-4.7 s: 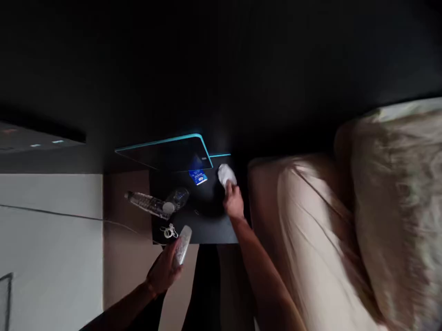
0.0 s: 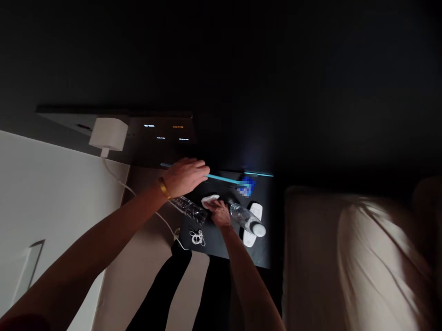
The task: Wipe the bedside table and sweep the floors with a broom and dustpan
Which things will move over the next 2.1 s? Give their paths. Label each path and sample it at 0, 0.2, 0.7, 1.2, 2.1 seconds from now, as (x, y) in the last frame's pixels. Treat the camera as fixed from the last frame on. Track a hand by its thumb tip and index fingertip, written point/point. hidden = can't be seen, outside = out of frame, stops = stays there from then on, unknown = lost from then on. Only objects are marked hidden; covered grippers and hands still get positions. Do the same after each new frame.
white cleaning wipe: (210, 200) (217, 209) (216, 209) (215, 210) (215, 224)
clear plastic water bottle: (188, 208) (188, 208) (185, 206) (184, 210) (225, 197)
tablet with teal edge: (207, 177) (214, 171) (209, 168) stops
left hand: (208, 176)/(201, 177) (216, 165)/(217, 161) (186, 199)/(170, 201) (190, 208)/(183, 204) (196, 248)/(202, 238)
right hand: (214, 212)/(204, 202) (219, 222)/(210, 209) (217, 222)/(209, 208) (217, 224)/(208, 210) (214, 235)/(209, 230)

